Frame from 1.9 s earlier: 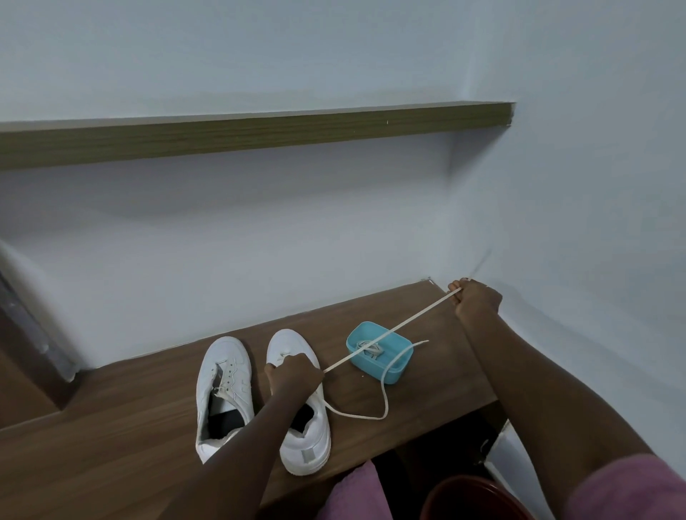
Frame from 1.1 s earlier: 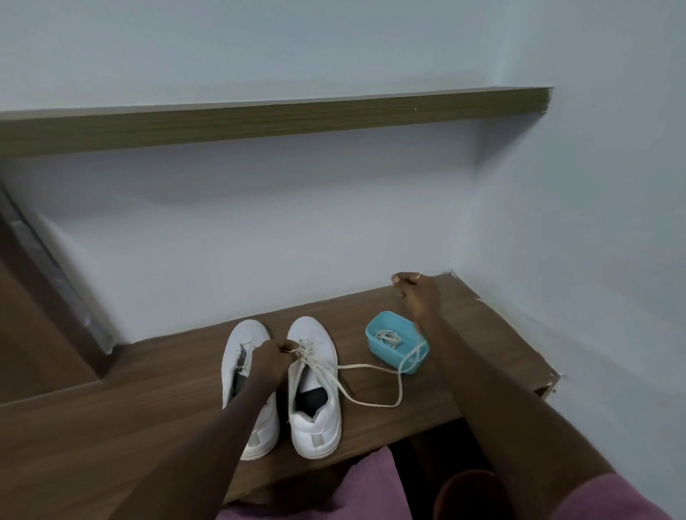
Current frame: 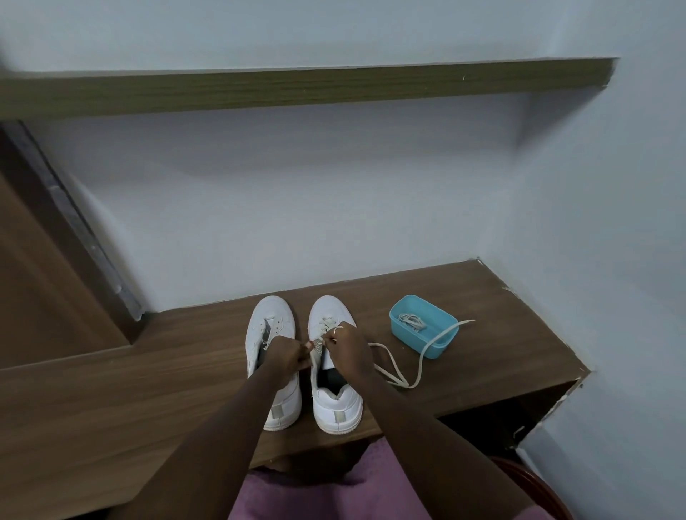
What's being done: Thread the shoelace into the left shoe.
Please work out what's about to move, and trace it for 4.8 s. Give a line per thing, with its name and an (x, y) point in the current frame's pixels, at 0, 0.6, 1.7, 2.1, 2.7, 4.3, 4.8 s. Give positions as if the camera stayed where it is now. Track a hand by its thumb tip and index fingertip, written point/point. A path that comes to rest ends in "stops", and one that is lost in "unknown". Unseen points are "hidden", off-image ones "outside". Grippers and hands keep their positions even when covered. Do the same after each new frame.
white shoelace: (373, 359) (373, 362) (322, 345) (326, 342) (328, 340) stops
left hand: (309, 347)/(306, 354) (312, 346)/(312, 349) (163, 316)/(163, 317) (199, 324)/(193, 329) (297, 347)/(307, 352) (296, 337)/(297, 332) (320, 341)/(318, 355)
right hand: (326, 333)/(328, 333) (326, 332)/(327, 335) (341, 359)/(362, 350) (342, 355)/(360, 353) (356, 351)/(353, 352) unknown

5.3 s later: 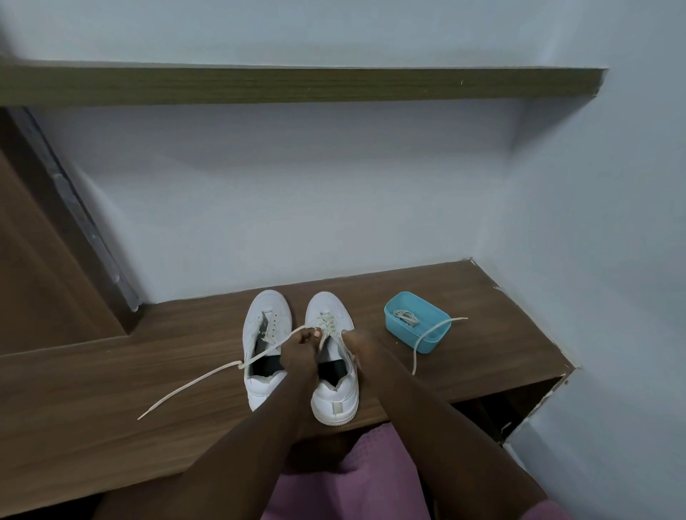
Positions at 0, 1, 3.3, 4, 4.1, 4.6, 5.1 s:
white shoelace: (327, 328) (331, 318) (344, 325) (326, 325) (326, 324) (331, 324) (330, 319)
left hand: (318, 333)/(318, 334) (323, 324)/(321, 335) (328, 323)/(329, 330) (327, 333)/(317, 317) (324, 334)/(318, 317) (325, 324)/(327, 327) (336, 324)/(321, 335)
right hand: (341, 332)/(342, 340) (321, 299)/(330, 301) (406, 294)/(408, 295) (335, 321)/(328, 325) (334, 321)/(330, 325) (341, 334)/(338, 333) (335, 324)/(335, 325)

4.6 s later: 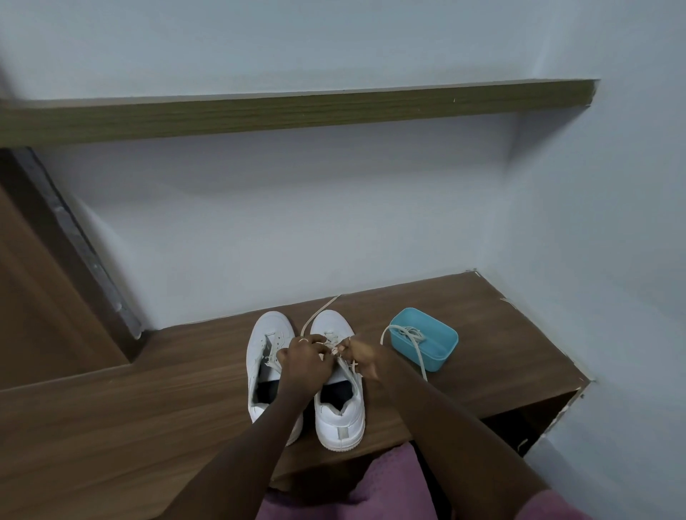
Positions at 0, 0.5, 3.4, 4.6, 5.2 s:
white sneaker: (338, 382) (339, 383) (331, 401) stops
white shoelace: (336, 346) (334, 341) (335, 341) (331, 251) (330, 252)
left hand: (328, 347)/(331, 349) (340, 346)/(325, 358) (297, 268)/(304, 260) (321, 98)/(324, 90) (313, 112)/(320, 118)
right hand: (346, 356)/(342, 356) (339, 345)/(339, 347) (357, 260)/(350, 261) (325, 94)/(325, 92) (322, 102)/(321, 102)

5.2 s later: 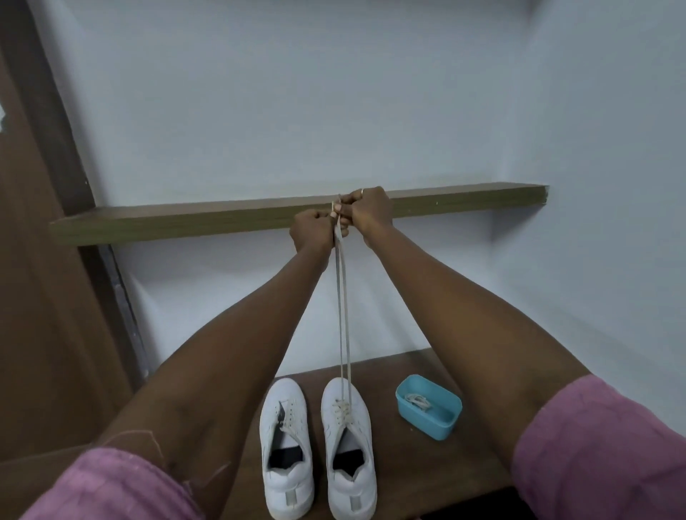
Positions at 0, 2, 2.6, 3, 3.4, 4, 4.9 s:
white shoelace: (343, 322) (349, 411) (346, 407) (345, 412) stops
left hand: (330, 217)/(336, 221) (348, 414)/(345, 414) (347, 408)/(348, 415) (342, 414)/(341, 408) (344, 418)/(326, 404) (341, 413)/(340, 413) (337, 396)/(336, 412)
right hand: (337, 210)/(337, 210) (356, 377)/(359, 380) (326, 379)/(334, 386) (353, 411)/(350, 407) (348, 410)/(344, 412) (362, 420)/(353, 415) (358, 414)/(350, 412)

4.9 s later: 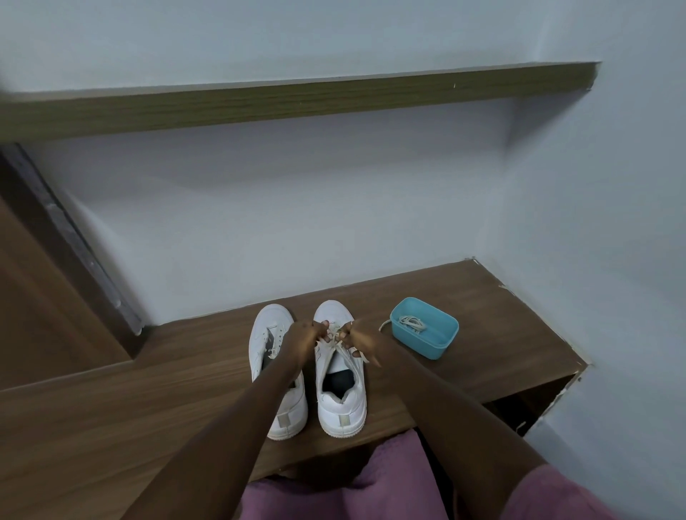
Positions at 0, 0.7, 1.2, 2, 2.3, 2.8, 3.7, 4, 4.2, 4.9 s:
white shoelace: (334, 339) (332, 337) (331, 343) (338, 347) (355, 344) (371, 339) (333, 349) stops
left hand: (328, 322)/(327, 340) (313, 329)/(317, 342) (300, 348)/(305, 362) (298, 351)/(300, 362) (336, 321)/(331, 328) (341, 330)/(340, 323) (349, 326)/(346, 333) (340, 325)/(344, 327) (341, 323)/(344, 331) (339, 329)/(333, 339)
right hand: (350, 338)/(342, 338) (348, 331)/(342, 336) (356, 325)/(354, 326) (382, 349)/(383, 357) (393, 348)/(396, 344) (391, 347)/(399, 354) (350, 291)/(360, 282) (339, 298)/(351, 300) (346, 315)/(348, 316) (349, 324)/(346, 326)

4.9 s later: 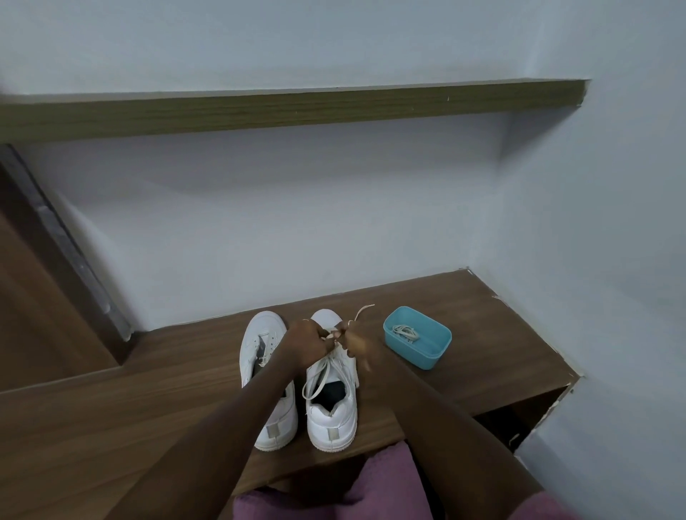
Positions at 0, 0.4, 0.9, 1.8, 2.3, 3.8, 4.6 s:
white sneaker: (331, 382) (331, 382) (331, 382) (331, 382) (331, 382) (351, 359) (349, 358)
white shoelace: (327, 357) (326, 352) (322, 351) (327, 353) (326, 355) (351, 337) (342, 336)
left hand: (331, 338)/(325, 348) (317, 318)/(318, 332) (287, 327)/(289, 333) (286, 320)/(286, 329) (288, 320)/(296, 311) (346, 339)/(337, 343) (385, 314)/(392, 312)
right hand: (341, 333)/(338, 335) (336, 338)/(328, 336) (358, 348)/(350, 346) (364, 344)/(363, 355) (350, 351)/(344, 349) (363, 342)/(365, 338) (397, 325)/(407, 327)

